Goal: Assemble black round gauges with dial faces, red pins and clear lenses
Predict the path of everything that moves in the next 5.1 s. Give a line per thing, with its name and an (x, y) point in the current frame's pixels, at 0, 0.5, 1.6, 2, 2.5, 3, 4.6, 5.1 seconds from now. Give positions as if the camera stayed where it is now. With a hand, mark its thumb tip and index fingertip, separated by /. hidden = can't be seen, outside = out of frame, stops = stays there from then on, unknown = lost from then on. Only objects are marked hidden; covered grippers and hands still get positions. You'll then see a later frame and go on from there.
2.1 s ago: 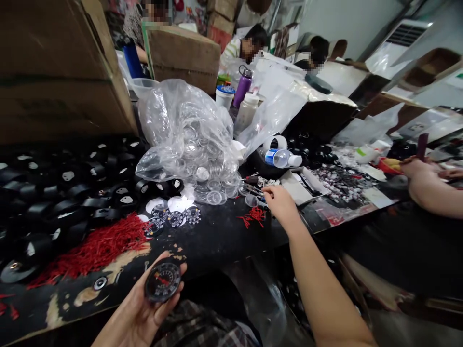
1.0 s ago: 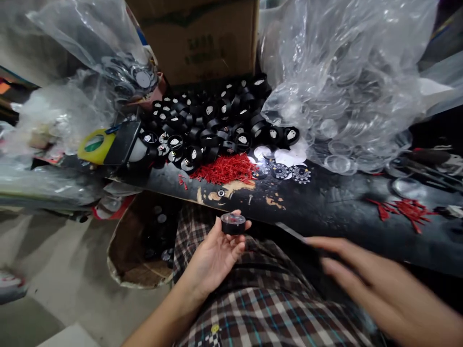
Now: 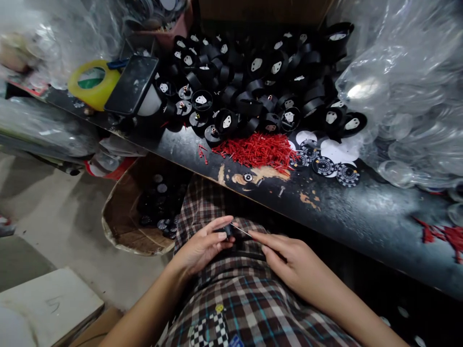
black round gauge: (226, 231) (225, 237) (215, 231) (218, 229) (211, 216) (213, 216) (335, 242) (353, 254)
blue-handled screwdriver: (250, 234) (248, 242) (373, 213) stops
left hand: (229, 234)/(232, 219) (240, 240)/(236, 229) (219, 232)/(214, 218) (218, 225)/(219, 219) (210, 214)/(211, 209) (201, 212)/(214, 203) (357, 242)/(329, 223) (379, 256)/(350, 237)
right hand: (266, 249)/(244, 234) (257, 249)/(239, 235) (271, 247)/(262, 249) (250, 242)/(250, 240) (258, 237)/(254, 240) (229, 228)/(227, 218) unknown

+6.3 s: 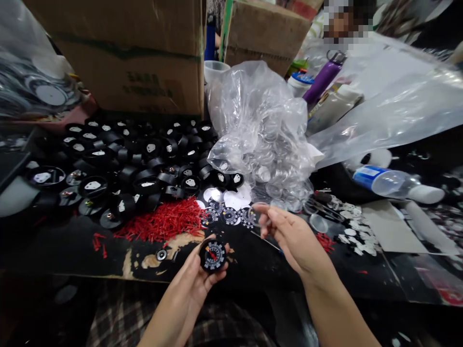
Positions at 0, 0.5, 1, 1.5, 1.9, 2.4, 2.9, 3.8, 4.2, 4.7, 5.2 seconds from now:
black round gauge: (213, 255) (197, 251) (195, 247) (204, 251) (203, 253) (199, 247) (187, 246) (204, 264) hidden hidden hidden
clear round lens: (258, 219) (225, 231) (305, 308) hidden hidden hidden hidden hidden hidden hidden hidden
clear round lens: hidden hidden hidden hidden (274, 191) (242, 214) (218, 241) (207, 268) hidden hidden hidden
black round gauge casing: hidden hidden hidden hidden hidden hidden hidden hidden hidden (93, 223) (185, 260)
left hand: (197, 253)/(211, 241) (183, 248)/(202, 237) (183, 241)/(201, 236) (194, 242)/(209, 236) (194, 246)/(203, 234) (188, 240)/(207, 235) (167, 243)/(193, 229) (213, 269)/(215, 240) (79, 297)/(72, 273) (105, 231)/(87, 208) (169, 245)/(188, 240)
right hand: (268, 210)/(255, 207) (232, 227)/(225, 217) (302, 301)/(288, 293) (299, 255)/(288, 260) (274, 190)/(271, 185) (256, 216)/(244, 204) (224, 242)/(222, 220) (208, 236)/(209, 259) (177, 267)/(175, 278) (209, 239)/(206, 238) (220, 224)/(220, 220)

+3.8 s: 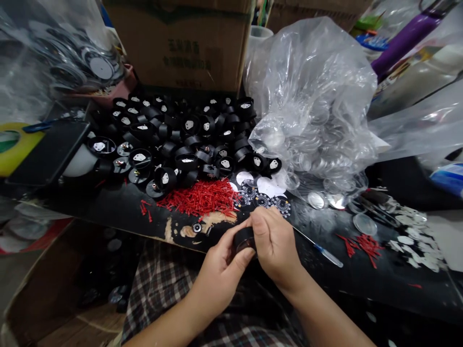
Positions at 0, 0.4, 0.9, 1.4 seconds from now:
black round gauge casing: hidden hidden (146, 188) (225, 234)
left hand: (253, 247)/(253, 220) (134, 247)/(128, 228) (156, 196)/(139, 174) (210, 218)/(227, 216)
right hand: (251, 215)/(248, 237) (218, 238)/(214, 248) (244, 219)/(241, 217) (257, 206)/(256, 202)

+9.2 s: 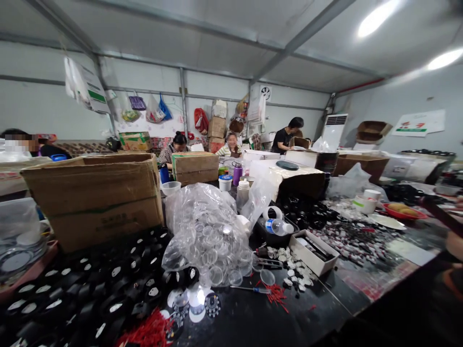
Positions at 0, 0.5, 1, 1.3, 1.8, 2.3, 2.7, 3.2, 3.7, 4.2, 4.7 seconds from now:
red pointer pin: hidden hidden hidden hidden (175, 320) outside outside outside outside outside outside

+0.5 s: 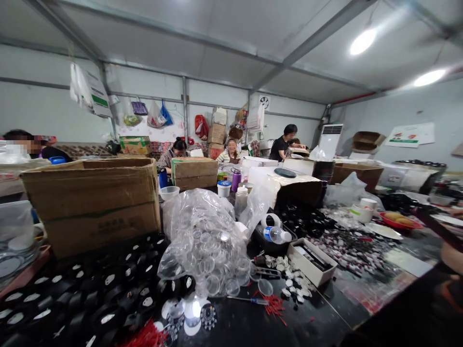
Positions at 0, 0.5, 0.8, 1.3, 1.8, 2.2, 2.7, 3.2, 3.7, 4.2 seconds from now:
red pointer pin: hidden hidden hidden (169, 334) outside outside outside outside outside outside

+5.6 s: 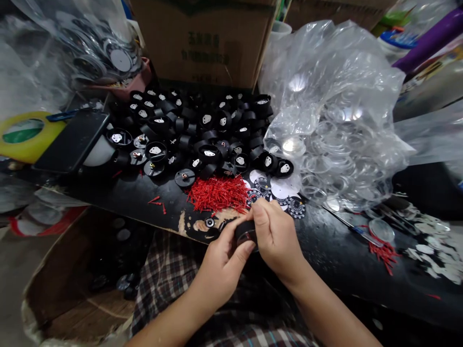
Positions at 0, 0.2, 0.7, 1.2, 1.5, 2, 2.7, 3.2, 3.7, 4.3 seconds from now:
black round gauge casing: (247, 235) (234, 236) hidden hidden hidden hidden hidden hidden hidden hidden
clear round lens: (248, 241) (235, 243) hidden hidden hidden hidden hidden hidden hidden hidden
black round gauge casing: hidden hidden (182, 182) (216, 216) (215, 216) (234, 225) (238, 223) (238, 228) (221, 230) (226, 220)
black printed dial face: hidden hidden hidden hidden (281, 197) (275, 204) (242, 224) (241, 233) (224, 231) (228, 222)
red pointer pin: hidden hidden hidden hidden hidden hidden hidden hidden (250, 198) (241, 216)
left hand: (252, 239)/(253, 214) (235, 248)/(239, 224) (188, 190)/(186, 174) (205, 214)/(212, 204) (204, 210)/(215, 203) (219, 214)/(238, 211) (233, 226)/(236, 208) (243, 235)/(244, 216) (223, 230)/(221, 217) (226, 221)/(227, 209)
right hand: (254, 205)/(250, 225) (242, 212)/(238, 232) (207, 250)/(207, 262) (214, 230)/(217, 194) (269, 200)/(267, 187) (285, 197)/(276, 201) (244, 215)/(246, 216) (245, 225)/(253, 224) (256, 203)/(251, 204) (242, 217)/(243, 223)

